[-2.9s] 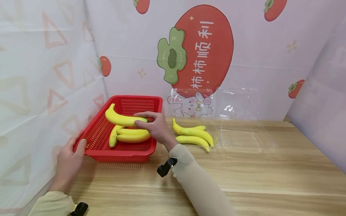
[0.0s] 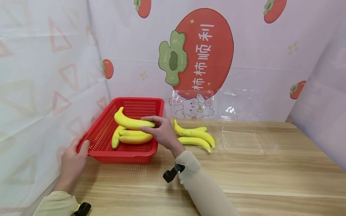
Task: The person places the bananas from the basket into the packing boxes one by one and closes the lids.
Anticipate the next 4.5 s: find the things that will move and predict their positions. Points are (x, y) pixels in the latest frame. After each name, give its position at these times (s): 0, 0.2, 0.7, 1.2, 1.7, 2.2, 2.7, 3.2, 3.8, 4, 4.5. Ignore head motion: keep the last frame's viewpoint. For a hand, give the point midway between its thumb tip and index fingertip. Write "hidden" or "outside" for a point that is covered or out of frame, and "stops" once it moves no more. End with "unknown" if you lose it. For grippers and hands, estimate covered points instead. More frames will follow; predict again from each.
single yellow banana: (133, 124) (135, 124) (142, 121) (149, 118) (160, 118) (172, 117) (187, 117) (197, 118) (202, 118) (202, 119) (198, 125)
right hand: (140, 123) (142, 123) (150, 121) (157, 117) (168, 118) (180, 117) (195, 117) (205, 118) (210, 118) (210, 119) (206, 125)

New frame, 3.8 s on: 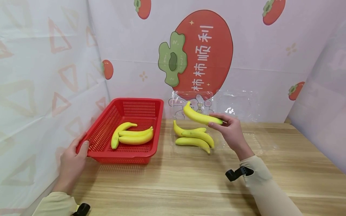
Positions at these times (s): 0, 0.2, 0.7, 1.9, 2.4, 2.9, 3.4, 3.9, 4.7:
single yellow banana: (201, 118) (201, 119) (197, 125) (192, 146) stops
left hand: (84, 137) (84, 137) (84, 137) (84, 137) (84, 137) (84, 137) (84, 137) (84, 136) (137, 103)
right hand: (210, 119) (210, 120) (206, 125) (201, 142) (200, 139) (205, 124) (209, 122) (212, 119) (219, 101)

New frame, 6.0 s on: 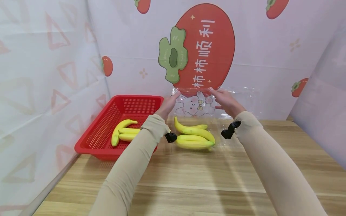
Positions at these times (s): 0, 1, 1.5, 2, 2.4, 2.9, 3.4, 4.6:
clear plastic clamshell box: (195, 122) (195, 121) (195, 121) (195, 124) (196, 130) (196, 133) stops
left hand: (177, 94) (178, 91) (174, 91) (175, 102) (176, 115) (178, 133) (177, 139) (179, 143)
right hand: (209, 89) (216, 89) (217, 89) (222, 104) (222, 119) (222, 132) (223, 135) (218, 146)

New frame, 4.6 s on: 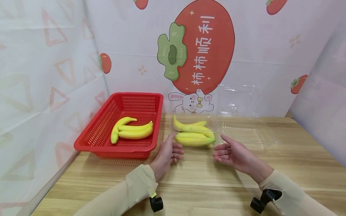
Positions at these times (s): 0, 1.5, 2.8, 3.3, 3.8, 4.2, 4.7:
left hand: (179, 141) (178, 144) (179, 142) (180, 141) (188, 145) (182, 147) (139, 130)
right hand: (217, 144) (216, 143) (214, 141) (213, 141) (213, 143) (212, 147) (212, 149)

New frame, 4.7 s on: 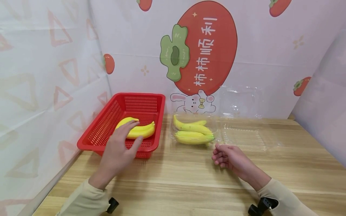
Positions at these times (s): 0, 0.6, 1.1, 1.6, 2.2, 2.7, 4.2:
left hand: (141, 130) (99, 126) (91, 128) (89, 129) stops
right hand: (214, 150) (214, 151) (211, 142) (204, 125) (188, 107) (172, 101) (145, 113)

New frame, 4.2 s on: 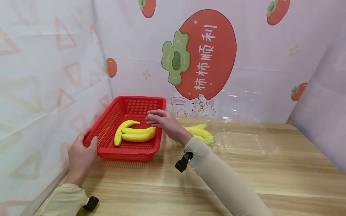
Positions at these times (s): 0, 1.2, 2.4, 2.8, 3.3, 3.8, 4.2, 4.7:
right hand: (147, 115) (141, 119) (138, 133) (141, 137) (145, 139) (146, 140) (146, 139) (143, 139)

